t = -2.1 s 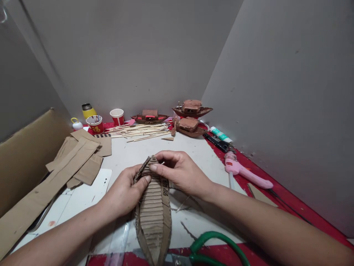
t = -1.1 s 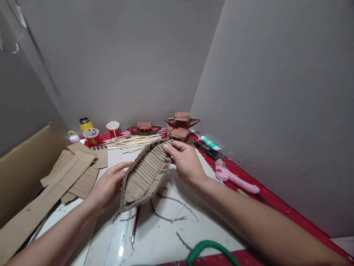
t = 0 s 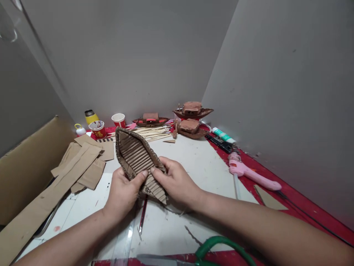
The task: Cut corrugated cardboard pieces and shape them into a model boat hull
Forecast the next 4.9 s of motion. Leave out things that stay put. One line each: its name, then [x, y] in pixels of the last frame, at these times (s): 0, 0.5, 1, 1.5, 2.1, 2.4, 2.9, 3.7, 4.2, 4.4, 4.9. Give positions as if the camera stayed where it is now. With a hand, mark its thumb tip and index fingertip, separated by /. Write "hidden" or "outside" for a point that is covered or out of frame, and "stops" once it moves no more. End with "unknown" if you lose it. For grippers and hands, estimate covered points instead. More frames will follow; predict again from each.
cardboard boat hull: [141, 166] [147, 171] [106, 156] [31, 195] [51, 194] [7, 217] outside [28, 233] [62, 224] [59, 225] [54, 227]
leaf-shaped corrugated cardboard piece: [140, 161] [146, 167] [105, 151] [28, 193] [49, 193] [3, 215] outside [22, 233] [55, 225] [51, 226] [46, 227]
scissors with orange and green handles: [198, 260] [198, 260] [198, 260] [198, 260] [194, 265] [194, 262] [221, 255] [211, 252] [193, 238] [190, 240] [194, 258]
left hand: [149, 170]/[147, 169] [153, 176]/[152, 172] [116, 157]/[115, 150] [59, 197]/[57, 180] [66, 195]/[61, 187] [27, 214]/[28, 202] outside [53, 241]/[58, 223] [76, 237]/[76, 226] [75, 239]/[74, 225] [71, 242]/[73, 231]
right hand: [149, 170]/[150, 172] [151, 169]/[152, 174] [160, 163]/[156, 161] [199, 221]/[191, 215] outside outside outside outside outside outside outside

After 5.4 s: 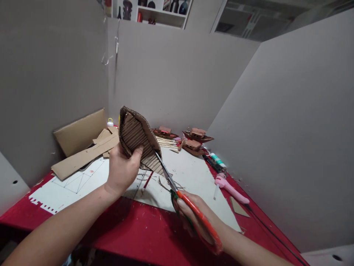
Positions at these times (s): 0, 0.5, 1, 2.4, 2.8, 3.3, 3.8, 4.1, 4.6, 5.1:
cardboard boat hull: [139, 139] [136, 138] [122, 135] [120, 136] [143, 146] [139, 203] [138, 175] [142, 181] [144, 190] [143, 193]
leaf-shaped corrugated cardboard piece: [137, 138] [134, 137] [120, 133] [118, 135] [141, 146] [139, 200] [138, 173] [142, 178] [143, 189] [142, 193]
scissors with orange and green handles: [177, 192] [178, 192] [195, 190] [176, 155] [191, 139] [166, 156] [180, 149] [171, 150] [160, 155] [165, 156]
left hand: [143, 145]/[141, 143] [139, 144]/[138, 142] [129, 137]/[129, 135] [126, 137]/[123, 136] [156, 171]/[155, 156] [159, 176]/[159, 169] [145, 155]/[146, 153] [148, 159]/[149, 158] [147, 166]/[151, 166] [151, 165]/[155, 168]
right hand: [173, 197]/[181, 212] [174, 198]/[185, 213] [198, 206]/[186, 203] [161, 162]/[165, 160] [165, 147]/[170, 144] [166, 171]/[169, 164] [171, 157]/[174, 160] [157, 160]/[164, 159] [148, 163]/[156, 160] [150, 161]/[159, 158]

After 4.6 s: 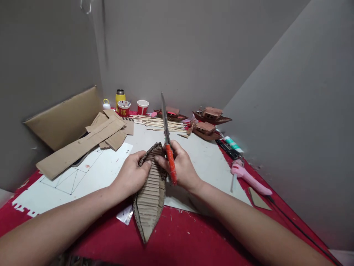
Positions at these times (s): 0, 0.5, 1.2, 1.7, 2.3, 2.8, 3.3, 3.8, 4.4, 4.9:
cardboard boat hull: [150, 192] [149, 200] [149, 198] [142, 179] [143, 186] [156, 206] [159, 207] [157, 201] [161, 199] [162, 198]
leaf-shaped corrugated cardboard piece: [149, 191] [149, 199] [147, 197] [142, 178] [143, 184] [157, 204] [160, 203] [160, 195] [165, 192] [166, 190]
scissors with orange and green handles: [168, 146] [177, 149] [173, 151] [187, 148] [187, 175] [173, 157] [173, 158] [186, 161] [184, 183] [182, 184]
left hand: [153, 161]/[158, 160] [159, 162]/[163, 164] [157, 159]/[159, 165] [147, 145]/[146, 148] [151, 150]/[144, 144] [161, 164]/[158, 152] [160, 165]/[161, 160] [157, 168]/[154, 168] [157, 165]/[152, 163] [158, 166]/[153, 162]
right hand: [154, 158]/[164, 153] [158, 158]/[169, 152] [157, 160]/[168, 155] [173, 157]/[181, 162] [180, 186]/[191, 189] [166, 174]/[173, 169] [166, 174]/[173, 169] [180, 174]/[191, 174] [185, 197]/[194, 191] [183, 197]/[193, 193]

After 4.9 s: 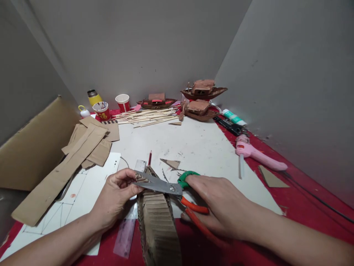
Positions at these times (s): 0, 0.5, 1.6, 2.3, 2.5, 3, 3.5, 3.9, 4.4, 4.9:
cardboard boat hull: [158, 222] [160, 222] [161, 221] [158, 218] [158, 219] [146, 215] [156, 214] stops
leaf-shaped corrugated cardboard piece: [158, 218] [160, 218] [162, 217] [157, 215] [157, 218] [176, 232] [114, 174] [74, 151] [71, 134] [86, 134]
scissors with orange and green handles: [180, 192] [183, 196] [184, 197] [198, 161] [206, 159] [199, 130] [247, 97] [196, 155] [210, 183] [200, 182]
left hand: [145, 186]/[139, 181] [147, 187]/[141, 183] [146, 179]/[147, 184] [145, 178]/[146, 178] [143, 177]/[143, 176] [166, 161]/[164, 149] [161, 156]/[170, 156] [146, 143]/[148, 156] [145, 148]/[142, 156] [150, 152]/[145, 161]
right hand: [185, 208]/[195, 201] [185, 209]/[198, 207] [185, 206]/[196, 209] [199, 172]/[211, 176] [197, 176]/[213, 177] [180, 160]/[197, 148] [187, 122]/[196, 123] [176, 174]/[190, 169] [211, 205]/[214, 197] [199, 199]/[208, 203]

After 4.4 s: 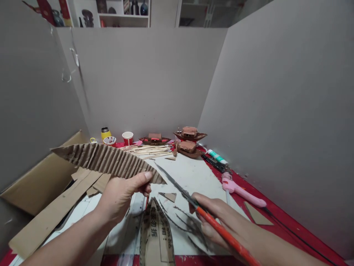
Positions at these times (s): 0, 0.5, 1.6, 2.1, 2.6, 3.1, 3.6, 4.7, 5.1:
cardboard boat hull: [157, 236] [157, 236] [157, 236] [157, 236] [157, 236] [157, 236] [157, 236] [160, 265] [155, 259]
leaf-shaped corrugated cardboard piece: [110, 160] [116, 161] [117, 163] [110, 163] [109, 167] [126, 194] outside [160, 262] [155, 255]
scissors with orange and green handles: [196, 206] [191, 208] [194, 215] [188, 187] [191, 187] [215, 201] stops
left hand: [152, 173]/[149, 179] [155, 176]/[151, 183] [158, 178]/[156, 182] [151, 170]/[153, 179] [152, 175]/[154, 184] [175, 202]/[175, 187] [144, 212]/[143, 204] [151, 221]/[158, 206] [152, 213]/[155, 200]
right hand: [197, 222]/[201, 219] [191, 223]/[199, 227] [190, 222]/[206, 232] [186, 198]/[200, 206] [195, 191]/[199, 190] [174, 184]/[176, 185] [160, 209]/[163, 205] [159, 216]/[157, 211] [156, 211]/[155, 215]

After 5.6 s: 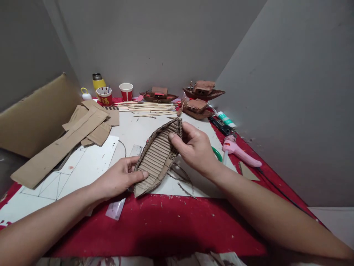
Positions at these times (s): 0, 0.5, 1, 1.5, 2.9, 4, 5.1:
cardboard boat hull: [158, 157] [157, 157] [158, 153] [157, 139] [158, 213] [150, 190] [149, 198]
leaf-shaped corrugated cardboard piece: [158, 155] [157, 155] [157, 153] [156, 139] [155, 208] [149, 193] [146, 197]
left hand: [154, 174]/[156, 168] [151, 172]/[152, 167] [146, 177]/[147, 167] [130, 142]/[128, 144] [153, 175]/[161, 175] [149, 164]/[155, 166] [149, 160]/[155, 151]
right hand: [170, 134]/[170, 136] [167, 139]/[167, 139] [168, 141]/[166, 137] [173, 132]/[176, 122] [151, 170]/[150, 168] [148, 163]/[149, 159] [150, 155]/[149, 156]

